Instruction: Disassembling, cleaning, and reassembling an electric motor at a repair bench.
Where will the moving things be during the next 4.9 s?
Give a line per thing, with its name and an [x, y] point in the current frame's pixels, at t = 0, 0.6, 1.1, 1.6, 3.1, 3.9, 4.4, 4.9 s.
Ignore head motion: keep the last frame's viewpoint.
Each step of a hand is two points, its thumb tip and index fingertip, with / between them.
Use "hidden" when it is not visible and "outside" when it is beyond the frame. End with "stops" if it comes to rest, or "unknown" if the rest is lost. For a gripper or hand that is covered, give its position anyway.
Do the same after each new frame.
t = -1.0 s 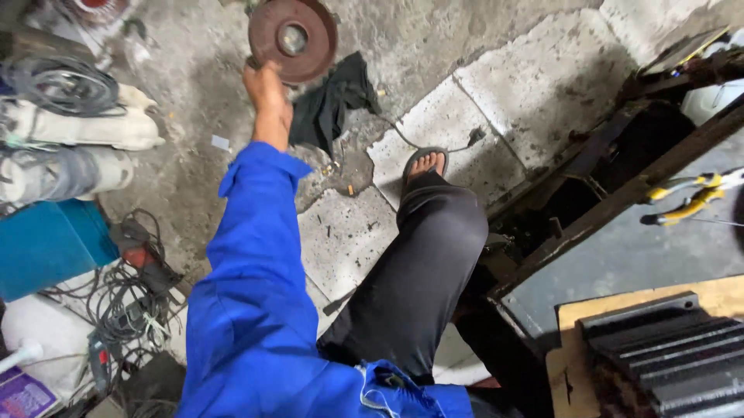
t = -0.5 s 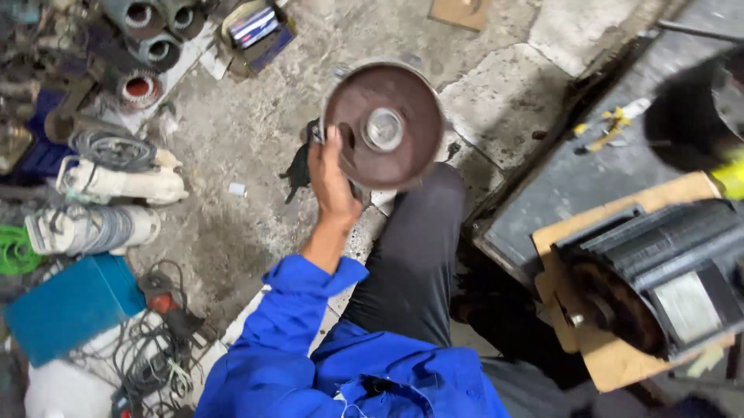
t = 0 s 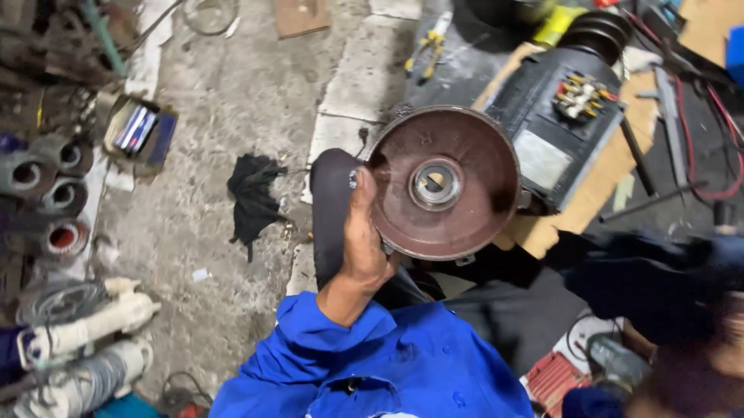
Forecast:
round reddish-brown motor end cover: [442, 182] [549, 230] [630, 272] [658, 279] [650, 301] [621, 306] [612, 296] [611, 287]
dark blue rag with striped patch: hidden [602, 260] [645, 298] outside outside [654, 276] [684, 288] [661, 295]
left hand: [358, 183]/[381, 164] [489, 207]/[472, 241] [597, 245]/[584, 256] [617, 218]/[639, 228] [627, 292]/[626, 286] [601, 302]/[638, 270] [607, 300]/[634, 252] [595, 297]/[624, 247]

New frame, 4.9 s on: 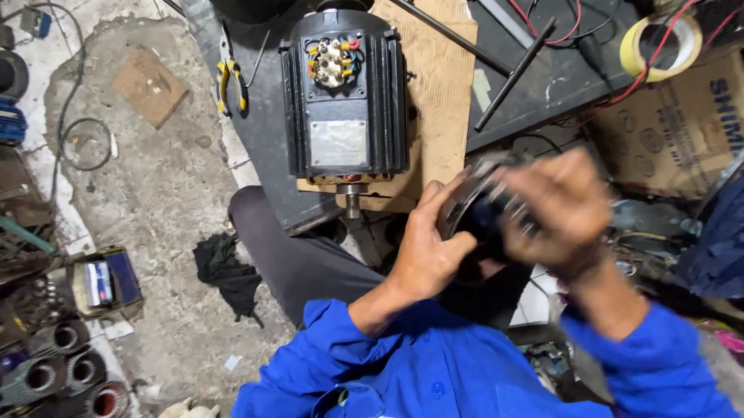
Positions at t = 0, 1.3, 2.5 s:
round reddish-brown motor end cover: [477, 218] [471, 179] [558, 155]
dark blue rag with striped patch: [506, 209] [483, 200] [589, 227]
left hand: [466, 238]/[470, 171] [450, 186]/[455, 148] [463, 167]/[478, 120]
right hand: [505, 204]/[501, 173] [484, 204]/[480, 181] [574, 216]/[633, 178]

